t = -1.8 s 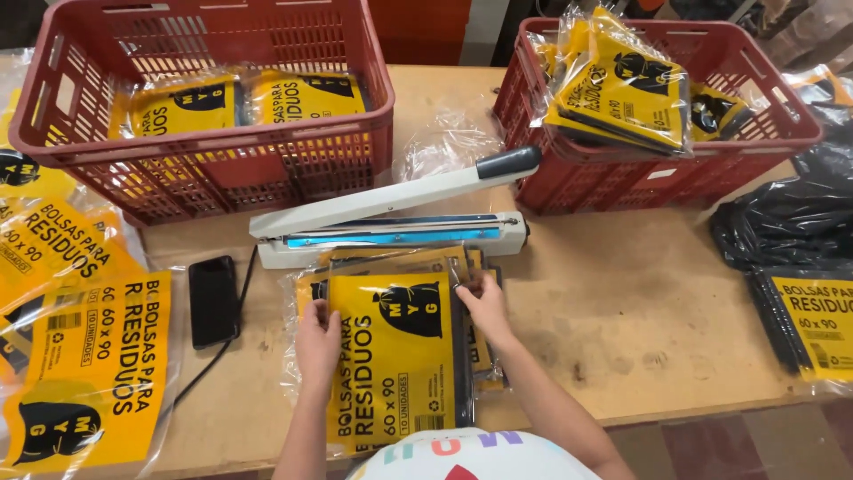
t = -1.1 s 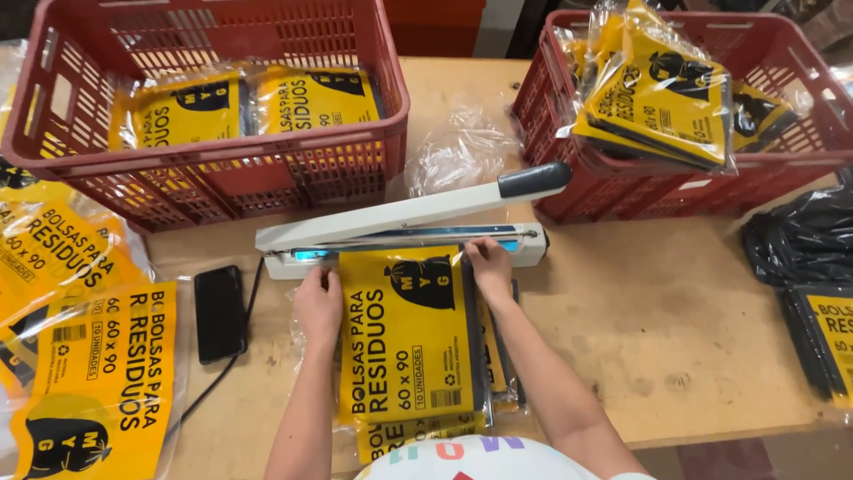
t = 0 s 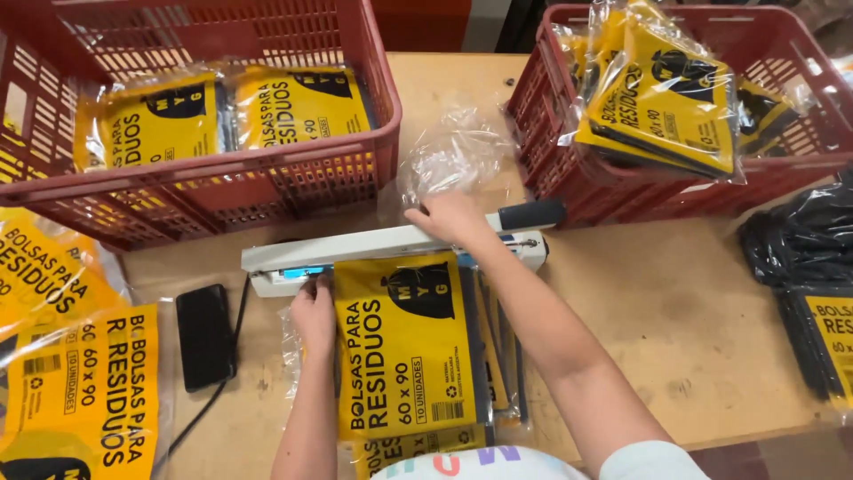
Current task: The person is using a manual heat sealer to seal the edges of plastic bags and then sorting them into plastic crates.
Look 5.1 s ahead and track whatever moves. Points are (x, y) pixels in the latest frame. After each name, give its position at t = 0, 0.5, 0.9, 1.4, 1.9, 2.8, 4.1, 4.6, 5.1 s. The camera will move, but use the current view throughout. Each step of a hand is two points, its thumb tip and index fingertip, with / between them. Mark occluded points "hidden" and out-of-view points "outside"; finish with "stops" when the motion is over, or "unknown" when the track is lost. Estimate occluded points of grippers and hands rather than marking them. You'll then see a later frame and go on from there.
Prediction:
yellow 60x90 trash bag pack: (405, 344) (406, 343) (409, 325) (410, 323) (401, 339) (422, 471) hidden (641, 94) (641, 94)
yellow 60x90 trash bag pack: (418, 448) (418, 448) (418, 448) (418, 448) (418, 448) (418, 448) (418, 448) (412, 389) (405, 349)
left hand: (326, 280)/(333, 283) (344, 290)/(344, 306) (379, 317)/(361, 328) (387, 320)/(367, 326) (386, 323)/(372, 327) (398, 404)/(395, 389) (388, 390)/(382, 372) (340, 367)/(324, 364) (331, 292)/(335, 294)
right hand: (404, 214)/(426, 218) (399, 228)/(429, 237) (398, 230)/(429, 238) (400, 228)/(431, 237) (400, 226)/(430, 235) (404, 371)/(440, 359) unknown

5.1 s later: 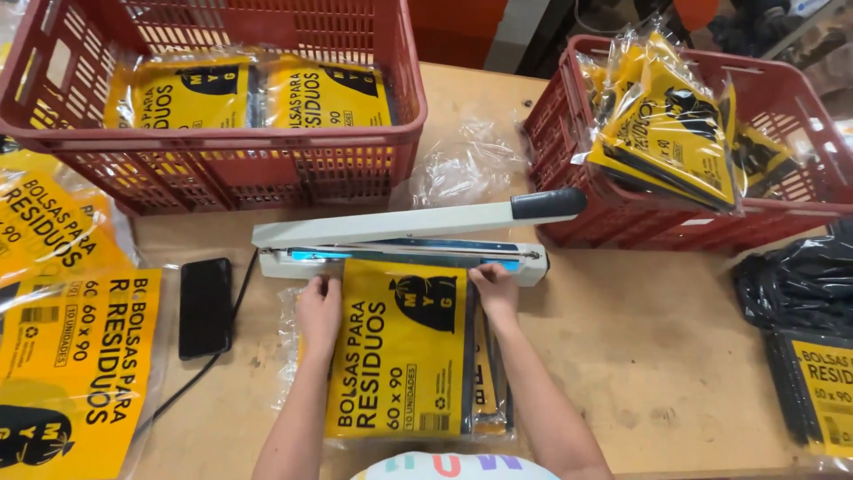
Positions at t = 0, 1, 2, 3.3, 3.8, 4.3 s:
white heat sealer lever with dark grip: (418, 220) (410, 242) (418, 240) (414, 222) stops
yellow 60x90 trash bag pack: (401, 349) (404, 341) (408, 328) (403, 356) (484, 352) (505, 345)
left hand: (339, 282)/(342, 285) (334, 275)/(341, 282) (383, 317)/(373, 321) (398, 372)/(396, 362) (429, 381)/(431, 377) (453, 363)/(448, 344)
right hand: (469, 270)/(472, 271) (413, 226)/(435, 238) (412, 224)/(437, 238) unknown

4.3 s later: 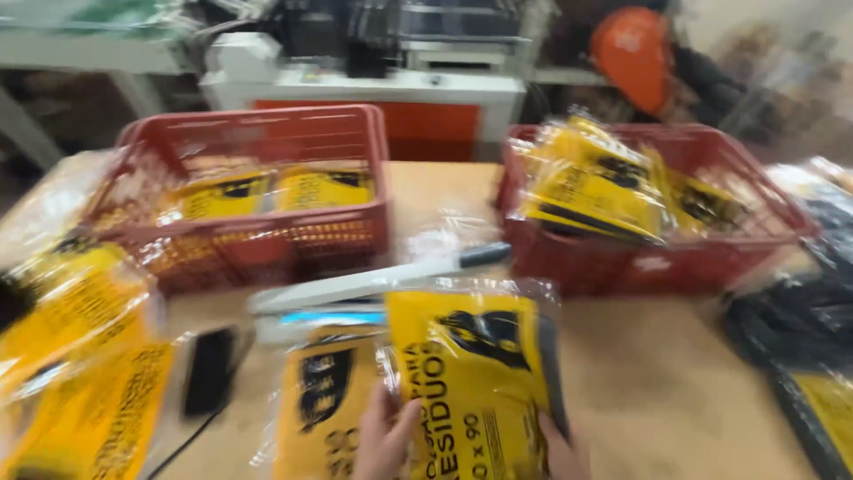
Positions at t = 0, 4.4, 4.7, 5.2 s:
yellow 60x90 trash bag pack: (473, 387) (598, 187) stops
yellow 60x90 trash bag pack: hidden (140, 82) (295, 336) (385, 438)
left hand: (418, 402)/(415, 386) (227, 427)/(244, 428) (194, 402)/(269, 381) (333, 422)/(326, 441)
right hand: (553, 406)/(548, 399) (185, 96)/(198, 85) (345, 340)/(352, 319) (425, 431)/(437, 425)

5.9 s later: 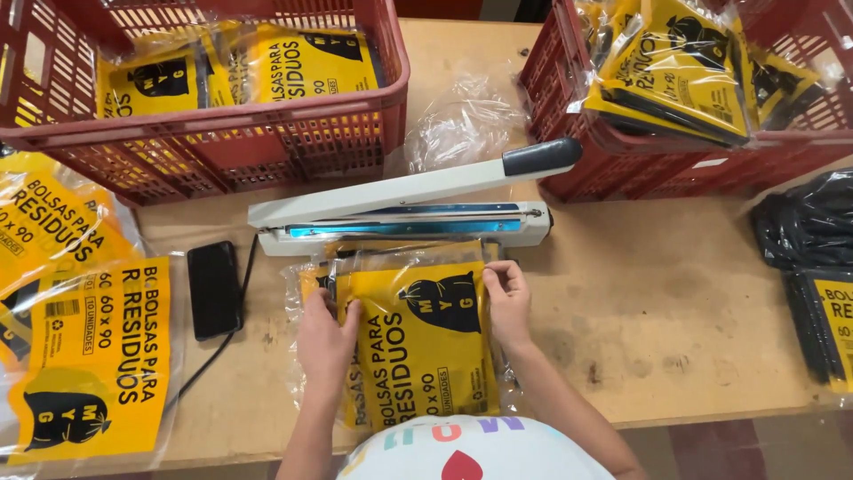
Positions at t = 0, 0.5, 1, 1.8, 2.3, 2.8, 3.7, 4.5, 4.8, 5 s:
white heat sealer lever with dark grip: (416, 185) (416, 185) (416, 185) (399, 197) (401, 190) (397, 199) (406, 197) (407, 187) stops
yellow 60x90 trash bag pack: (417, 349) (416, 331) (415, 308) (414, 312) (417, 303) (417, 306) (411, 301) (419, 314) (443, 304) (466, 295)
left hand: (360, 302)/(334, 298) (344, 265)/(348, 269) (340, 241)/(343, 244) (339, 240)/(340, 250) (373, 255)/(362, 270) (376, 259)/(361, 271) (384, 272)/(361, 274) (376, 309)/(370, 305) (368, 278)/(378, 278) (360, 280)/(372, 281)
right hand: (483, 272)/(482, 269) (482, 238)/(482, 236) (472, 220)/(483, 219) (408, 189)/(435, 200) (406, 188)/(441, 202) (407, 193)/(444, 204) (415, 176)/(426, 172) (503, 311)/(503, 303) (553, 312)/(547, 308) (608, 287)/(604, 284)

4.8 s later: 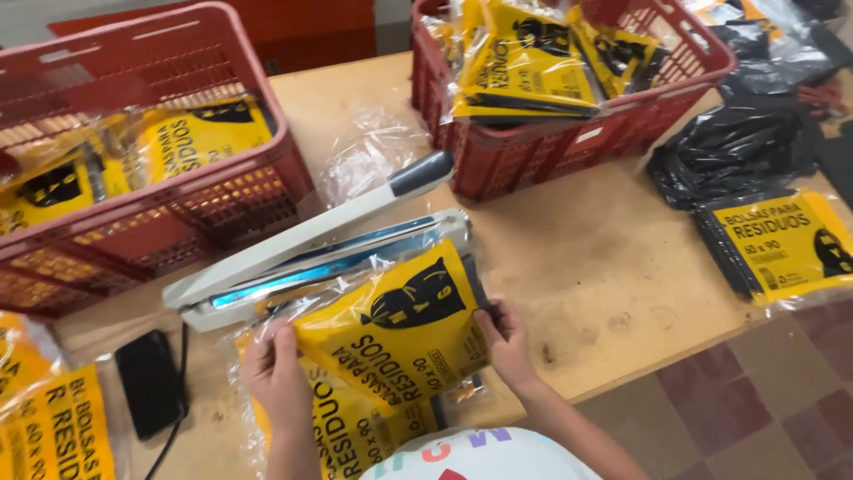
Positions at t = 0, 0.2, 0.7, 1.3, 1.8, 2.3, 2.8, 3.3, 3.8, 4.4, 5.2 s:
white heat sealer lever with dark grip: (313, 229) (313, 229) (313, 229) (313, 229) (313, 229) (313, 229) (316, 252) (312, 254) (311, 256) (315, 254) (300, 232)
yellow 60x90 trash bag pack: (396, 331) (414, 315) (501, 202) (610, 60) stops
yellow 60x90 trash bag pack: (353, 427) (353, 427) (353, 427) (351, 392) (343, 352) (343, 346) (346, 342) (354, 347) (356, 348) stops
left hand: (286, 329)/(296, 325) (275, 334)/(286, 331) (299, 358)/(293, 359) (283, 364)/(281, 366) (266, 313)/(265, 314) (263, 303)/(266, 307) (261, 302)/(264, 305) (286, 308)/(291, 323) (293, 309)/(289, 328) (303, 315)/(280, 323) (297, 339)/(305, 350)
right hand: (478, 310)/(473, 308) (516, 273)/(513, 271) unknown

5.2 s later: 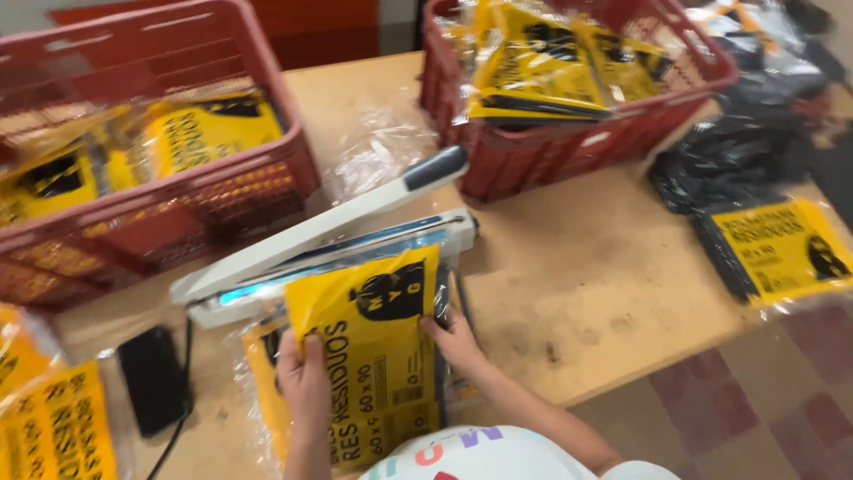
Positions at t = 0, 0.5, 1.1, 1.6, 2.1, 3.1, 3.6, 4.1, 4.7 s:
white heat sealer lever with dark grip: (324, 224) (324, 224) (324, 224) (324, 224) (324, 224) (325, 248) (327, 252) (326, 250) (327, 225)
yellow 60x90 trash bag pack: (369, 340) (573, 40) (616, 64) stops
yellow 60x90 trash bag pack: (380, 433) (380, 433) (368, 379) (360, 372) (354, 349) (353, 350) (347, 352) (346, 347) (348, 343)
left hand: (314, 332)/(322, 343) (315, 339)/(306, 332) (297, 342)/(286, 342) (274, 329)/(280, 331) (264, 312)/(267, 313) (270, 305)/(266, 309) (293, 329)/(273, 339) (305, 335)/(275, 346) (301, 357)/(305, 359)
right hand: (422, 315)/(420, 302) (637, 19)/(650, 3) (419, 302)/(423, 296) (403, 278)/(409, 274) (386, 247)/(396, 234) (323, 237)/(355, 236) (326, 239)/(356, 236) (323, 235)/(350, 231) (396, 309)/(410, 276)

